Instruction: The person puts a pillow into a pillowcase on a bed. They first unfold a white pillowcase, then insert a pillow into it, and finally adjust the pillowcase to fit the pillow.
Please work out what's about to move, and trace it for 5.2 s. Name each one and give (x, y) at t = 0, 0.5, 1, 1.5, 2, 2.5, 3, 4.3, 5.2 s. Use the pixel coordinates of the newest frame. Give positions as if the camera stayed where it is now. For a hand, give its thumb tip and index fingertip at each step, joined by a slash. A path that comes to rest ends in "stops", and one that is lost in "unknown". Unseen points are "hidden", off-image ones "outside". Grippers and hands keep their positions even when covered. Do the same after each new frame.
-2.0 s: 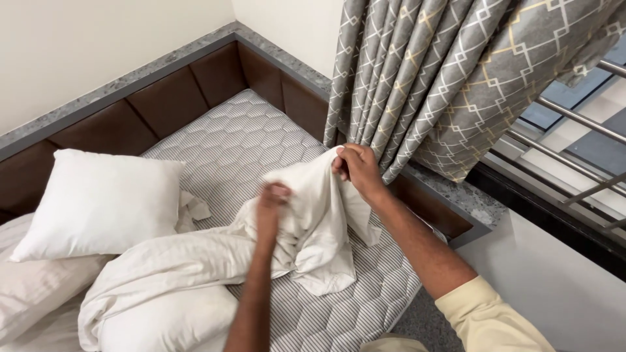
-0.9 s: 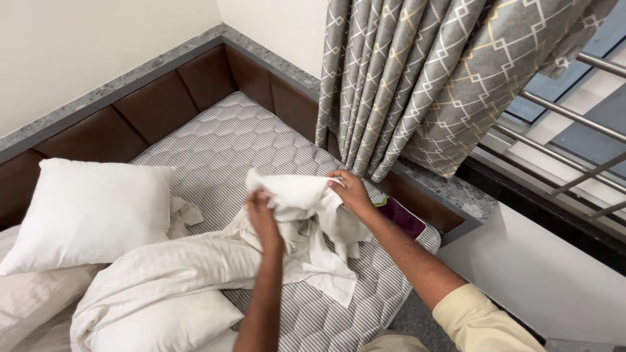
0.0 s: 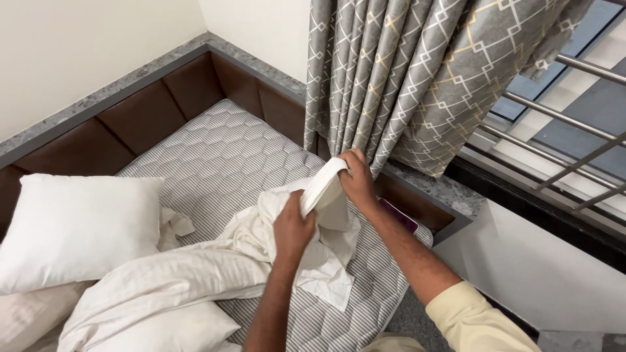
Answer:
white bed sheet: (269, 240) (281, 241) (281, 234) (288, 243) (278, 242) (262, 236) (262, 242) (282, 257) (266, 238)
left hand: (314, 205)/(300, 192) (264, 213)/(270, 203) (256, 207)/(251, 207) (281, 201)/(289, 204) (252, 195)/(260, 189) (176, 218)/(189, 212) outside/(20, 342) (294, 202)/(298, 202) (110, 261)/(87, 256)
right hand: (341, 166)/(339, 160) (338, 170)/(333, 167) (351, 155)/(347, 152) (308, 219)/(303, 199) (315, 235)/(318, 205) (362, 171)/(358, 173) (490, 137)/(487, 130) (315, 216)/(314, 197) (414, 137)/(411, 135)

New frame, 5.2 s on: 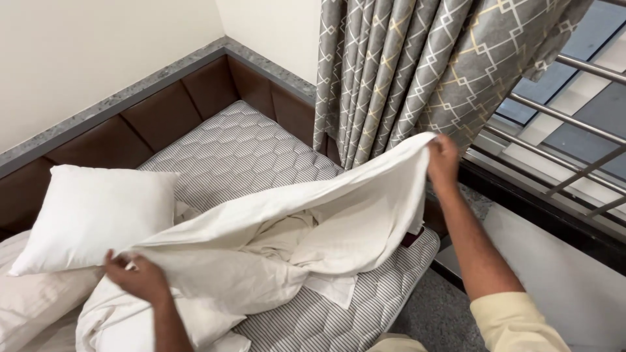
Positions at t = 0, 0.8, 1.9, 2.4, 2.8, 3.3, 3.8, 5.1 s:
white bed sheet: (279, 240) (277, 249) (269, 242) (231, 267) (234, 265) (273, 255) (242, 260) (271, 251)
left hand: (130, 257)/(110, 251) (241, 225)/(238, 214) (112, 287)/(123, 279) (285, 228)/(281, 213) (287, 227)/(278, 221) (274, 250)/(266, 246) (283, 214)/(290, 231) (255, 259)/(251, 256)
right hand: (429, 142)/(426, 140) (354, 245)/(353, 238) (428, 137)/(421, 133) (290, 242)/(295, 240) (295, 255)/(284, 237) (356, 162)/(343, 165) (309, 249)/(292, 221) (369, 165)/(358, 143)

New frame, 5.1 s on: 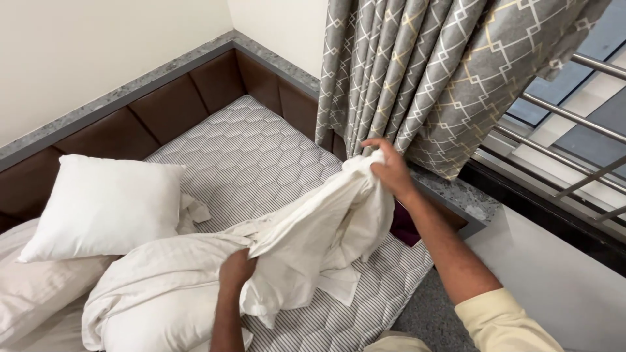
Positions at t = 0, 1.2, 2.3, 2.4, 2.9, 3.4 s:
white bed sheet: (274, 249) (238, 261) (263, 244) (265, 245) (229, 192) (220, 150)
left hand: (256, 257)/(251, 253) (273, 227)/(276, 217) (233, 274)/(207, 269) (229, 269)/(211, 272) (62, 94)/(99, 77) (59, 215)/(69, 210)
right hand: (374, 165)/(364, 143) (312, 229)/(305, 204) (355, 157)/(352, 148) (340, 174)/(337, 165) (329, 174)/(324, 167) (313, 185)/(306, 172)

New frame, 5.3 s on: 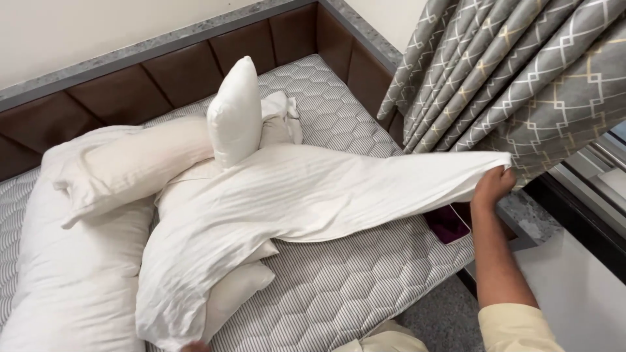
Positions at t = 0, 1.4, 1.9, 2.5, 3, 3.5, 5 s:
white bed sheet: (264, 200) (277, 261) (274, 221) (269, 246) (259, 239) (248, 250) (210, 268)
purple, green and cream pillowcase: (446, 222) (446, 222) (446, 222) (446, 222) (446, 222) (446, 222) (427, 238)
right hand: (504, 163)/(495, 172) (434, 201)/(431, 201) (430, 134)/(428, 132) (414, 218)/(410, 216) (345, 217)/(340, 222) (349, 227)/(346, 224) (408, 252)/(413, 248)

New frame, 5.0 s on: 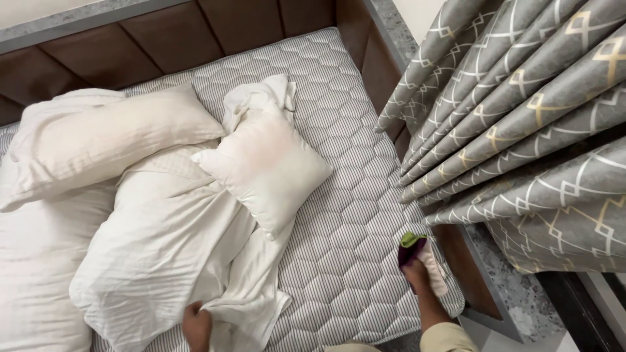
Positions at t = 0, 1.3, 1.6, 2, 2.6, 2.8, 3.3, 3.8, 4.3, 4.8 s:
white bed sheet: (181, 249) (168, 235) stops
small square white pillow: (266, 168) (266, 168) (266, 168) (266, 168) (266, 168) (266, 168) (266, 168) (229, 152) (241, 147) (236, 140)
purple, green and cream pillowcase: (419, 256) (295, 283) (308, 245) (279, 276) (285, 258) (290, 242) (249, 240) (171, 224) (29, 155) (142, 199)
left hand: (202, 308)/(197, 301) (301, 253)/(301, 246) (293, 251)/(294, 246) (275, 223)/(284, 222) (299, 241)/(298, 231) (288, 238)/(288, 227) (275, 240)/(247, 221) (213, 237)/(214, 227) (205, 244)/(195, 225) (223, 239)/(227, 231)
right hand: (397, 263)/(404, 259) (310, 229)/(308, 232) (326, 217)/(321, 217) (299, 272)/(293, 241) (312, 230)/(314, 228) (338, 209)/(336, 200) (310, 215)/(305, 204) (279, 201)/(278, 192) (243, 172)/(225, 147) (261, 188)/(258, 182)

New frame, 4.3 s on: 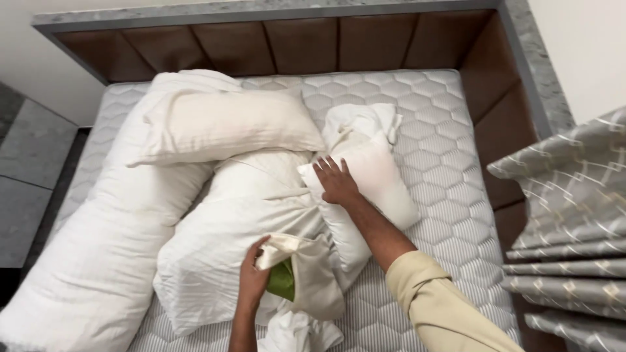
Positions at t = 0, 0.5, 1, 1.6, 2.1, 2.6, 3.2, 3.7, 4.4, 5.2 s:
small square white pillow: (367, 196) (372, 194) (429, 243) (436, 309) (405, 307) (396, 288) (393, 288) (373, 282) (369, 280) (365, 292)
purple, green and cream pillowcase: (298, 274) (304, 274) (316, 228) (340, 195) (338, 218) (341, 216) (361, 231) (354, 240) (359, 240) (350, 238)
left hand: (274, 260)/(269, 238) (287, 255)/(291, 247) (295, 204)/(300, 198) (348, 209)/(347, 196) (388, 245)/(388, 235) (372, 255)/(383, 236) (369, 263)/(371, 258) (314, 246)/(290, 245) (319, 247)/(313, 236) (349, 262)/(357, 250)
right hand: (324, 193)/(315, 164) (339, 216)/(338, 210) (441, 233)/(449, 220) (430, 258)/(436, 242) (379, 251)/(381, 230) (384, 253)/(391, 229) (411, 253)/(416, 247) (414, 263)/(419, 255) (423, 264)/(418, 264) (405, 269)/(407, 259)

